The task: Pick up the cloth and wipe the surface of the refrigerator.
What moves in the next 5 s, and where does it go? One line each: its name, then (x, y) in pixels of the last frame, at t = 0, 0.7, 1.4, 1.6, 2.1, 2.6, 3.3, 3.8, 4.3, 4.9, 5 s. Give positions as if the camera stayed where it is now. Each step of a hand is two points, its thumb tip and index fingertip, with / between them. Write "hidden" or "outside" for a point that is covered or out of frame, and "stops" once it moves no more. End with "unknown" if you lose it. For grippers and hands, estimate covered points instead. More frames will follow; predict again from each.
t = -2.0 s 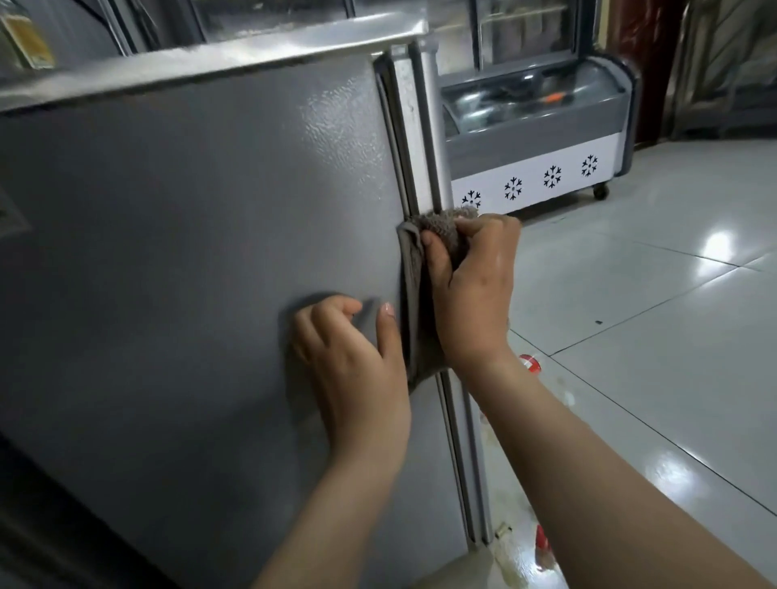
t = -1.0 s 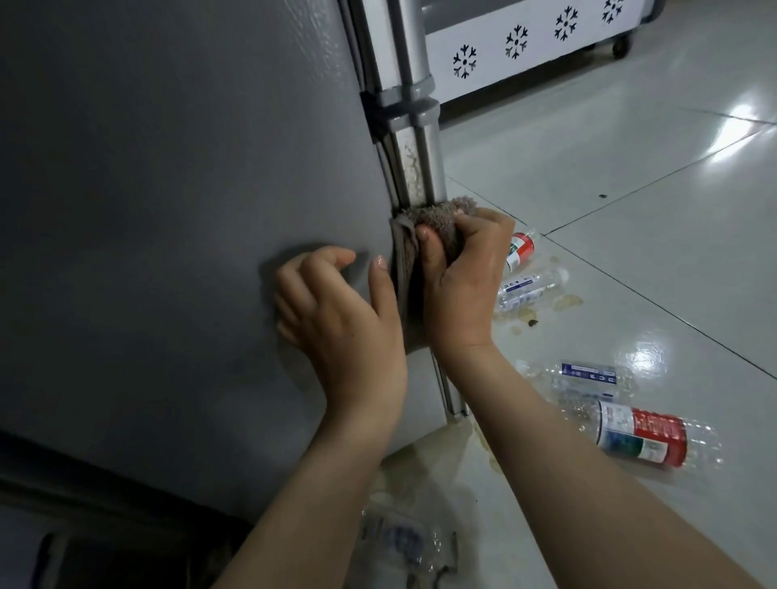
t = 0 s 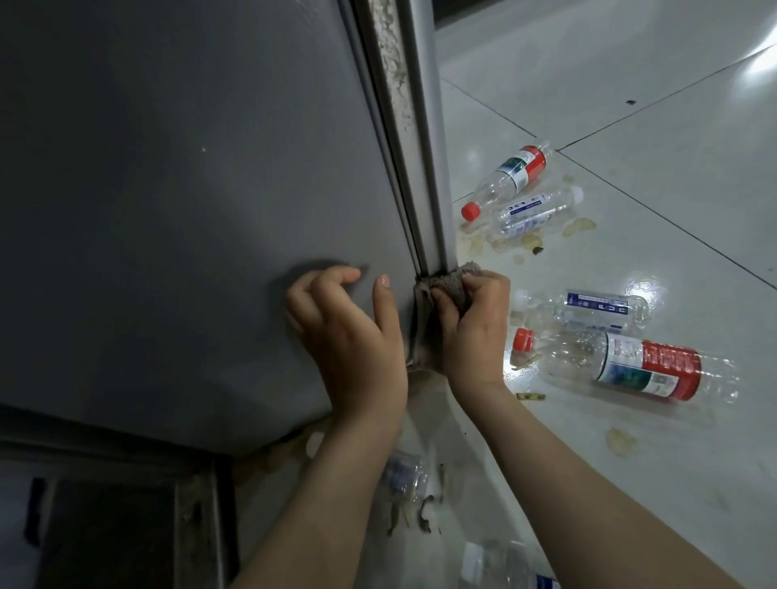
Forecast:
gray-brown cloth: (433, 306) (440, 341) (523, 299) hidden hidden hidden hidden hidden hidden hidden hidden
left hand: (379, 279)/(353, 280) (385, 296)/(362, 291) (328, 232)/(297, 230) unknown
right hand: (437, 289)/(457, 280) (450, 322)/(463, 320) (536, 208)/(635, 184) unknown

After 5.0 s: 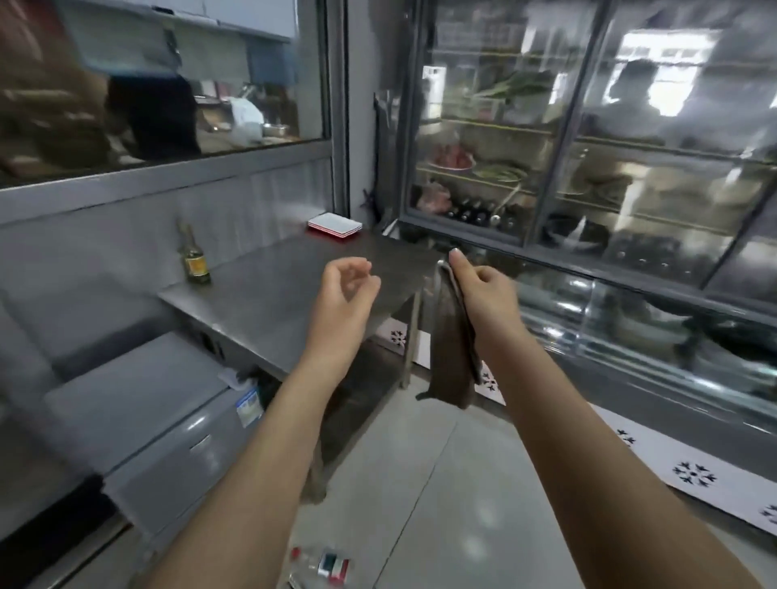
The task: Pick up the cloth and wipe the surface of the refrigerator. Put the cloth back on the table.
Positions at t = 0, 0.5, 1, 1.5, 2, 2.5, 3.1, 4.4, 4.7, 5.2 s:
gray-brown cloth: (450, 340) (379, 304) (331, 286) (327, 284) (326, 301) (315, 302) (313, 350) (304, 348) stops
left hand: (375, 275)/(370, 263) (322, 267)/(319, 256) (302, 260)/(300, 254) (299, 276)/(306, 274) (298, 295)/(303, 289) (280, 304)/(286, 299) (270, 353)/(267, 356) (288, 317)/(278, 316) (279, 363)/(268, 359) (273, 485)/(262, 482)
right hand: (451, 243)/(450, 282) (361, 246)/(363, 271) (310, 251)/(310, 265) (315, 280)/(312, 274) (330, 310)/(324, 303) (324, 303)/(326, 294) (309, 332)/(311, 324) (307, 296)/(296, 295) (309, 330)/(297, 328) (305, 435)/(298, 431)

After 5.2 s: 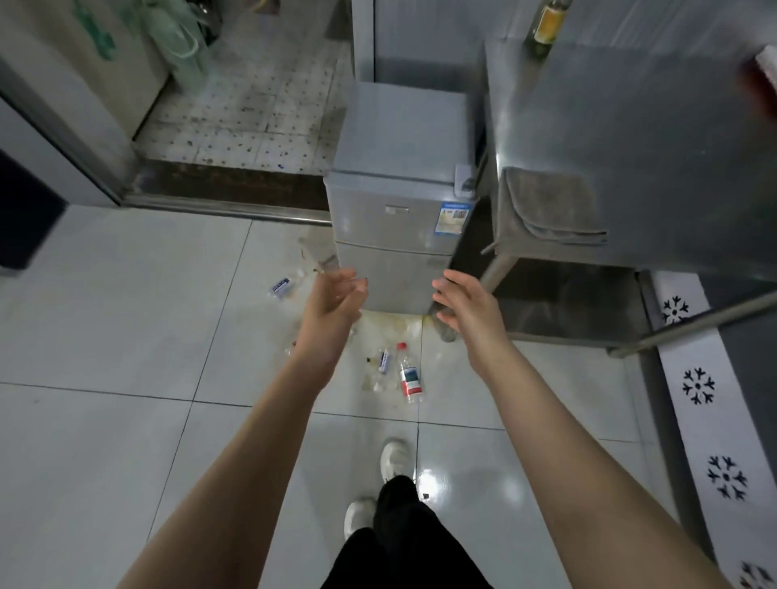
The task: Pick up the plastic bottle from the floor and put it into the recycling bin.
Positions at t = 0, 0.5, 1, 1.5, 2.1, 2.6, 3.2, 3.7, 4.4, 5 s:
plastic bottle with red cap and red label: (409, 374) (409, 374) (409, 374) (409, 374) (409, 373) (413, 376) (413, 372) (412, 363) (424, 342) (497, 426)
small clear bottle with white cap and blue label: (382, 367) (382, 367) (382, 367) (382, 367) (382, 367) (384, 368) (383, 362) (376, 358) (365, 337) (395, 339)
left hand: (364, 287)/(359, 274) (378, 319)/(373, 312) (383, 359)/(380, 356) (385, 367)/(384, 364) (375, 374)/(384, 369) (369, 373)/(386, 364) (392, 354)/(385, 365) (379, 347)/(384, 362) (366, 320)/(375, 336) (400, 310)/(412, 338)
right hand: (436, 282)/(439, 272) (410, 326)/(415, 326) (403, 369)/(412, 368) (397, 379)/(416, 374) (398, 378)/(413, 379) (405, 378)/(415, 383) (408, 374)/(408, 378) (405, 369)/(406, 365) (424, 335)/(415, 342) (505, 413)/(486, 418)

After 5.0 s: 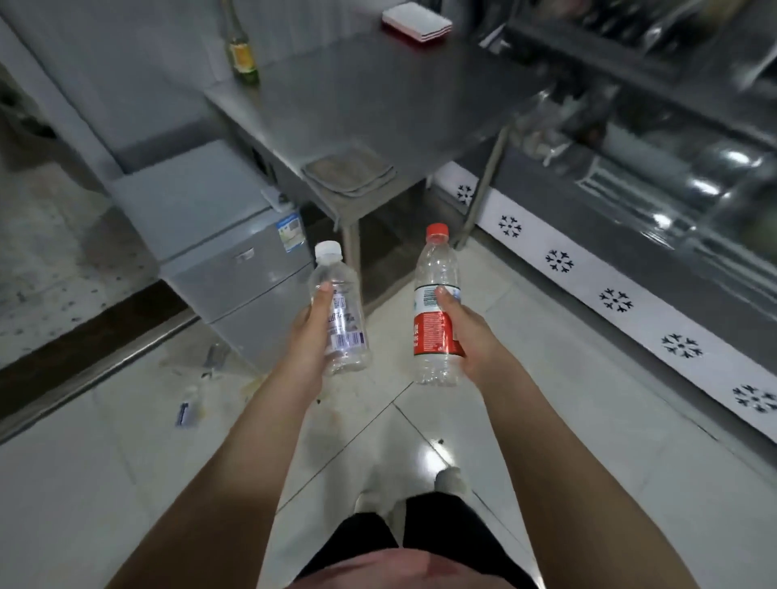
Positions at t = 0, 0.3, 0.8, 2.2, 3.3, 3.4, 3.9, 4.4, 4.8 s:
plastic bottle with red cap and red label: (437, 306) (590, 356) outside hidden hidden hidden hidden outside outside
small clear bottle with white cap and blue label: (339, 308) (481, 326) outside hidden hidden hidden hidden outside outside
left hand: (327, 284)/(347, 302) (472, 289)/(476, 308) outside unknown
right hand: (434, 291)/(428, 310) (585, 336)/(558, 348) outside unknown

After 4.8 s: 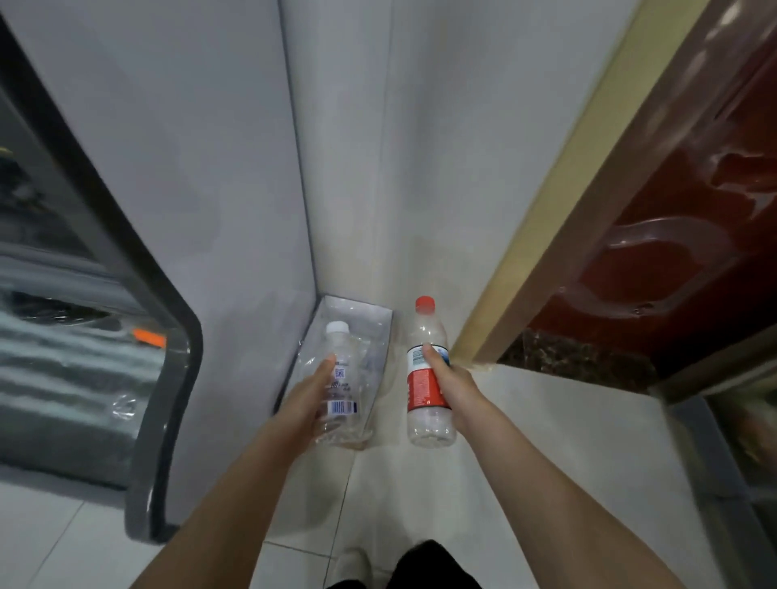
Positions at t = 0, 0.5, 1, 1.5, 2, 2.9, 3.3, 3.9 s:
plastic bottle with red cap and red label: (427, 372) (396, 306) (361, 343) (350, 386) (346, 405) stops
small clear bottle with white cap and blue label: (339, 384) (338, 318) (328, 350) (321, 391) (321, 411) stops
left hand: (334, 355)/(352, 377) (329, 302)/(344, 313) (334, 345)/(334, 350) (325, 386)/(326, 398) (327, 408)/(323, 416) (325, 343)/(317, 343) (329, 283)/(318, 280) (301, 242)/(280, 234)
right hand: (416, 348)/(418, 372) (388, 290)/(393, 314) (349, 336)/(359, 349) (342, 380)/(352, 388) (337, 408)/(345, 407) (348, 335)/(354, 339) (348, 284)/(352, 281) (326, 229)/(320, 217)

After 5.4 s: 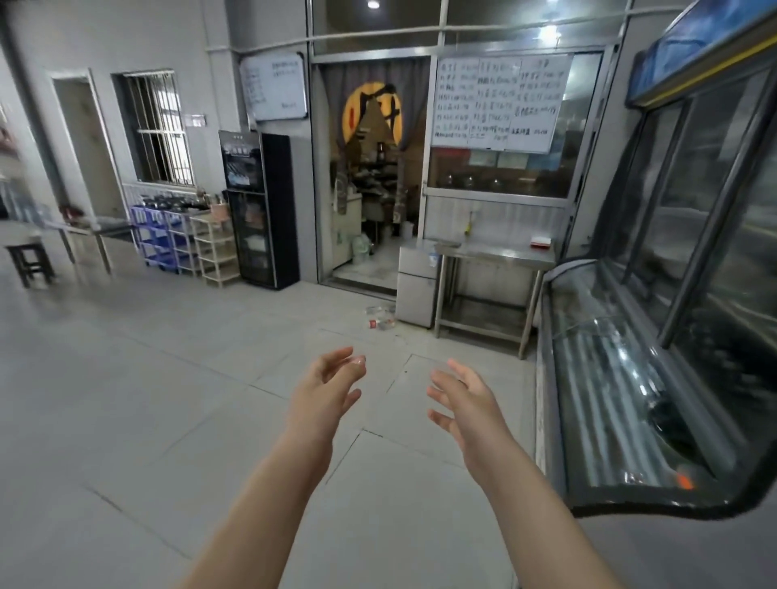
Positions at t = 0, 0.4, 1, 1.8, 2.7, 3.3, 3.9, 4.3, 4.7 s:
left hand: (363, 361)/(359, 349) (277, 304)/(275, 296) (303, 254)/(301, 250) (291, 226)/(291, 225) (321, 218)/(322, 219) (327, 217)/(328, 218) (352, 224)/(353, 224) (361, 232)/(363, 232) (370, 249)/(371, 249)
right hand: (431, 369)/(445, 356) (333, 321)/(355, 313) (336, 267)/(349, 264) (314, 233)/(324, 233) (338, 226)/(345, 231) (342, 225)/(348, 232) (361, 233)/(366, 239) (371, 238)/(375, 245) (376, 256)/(379, 262)

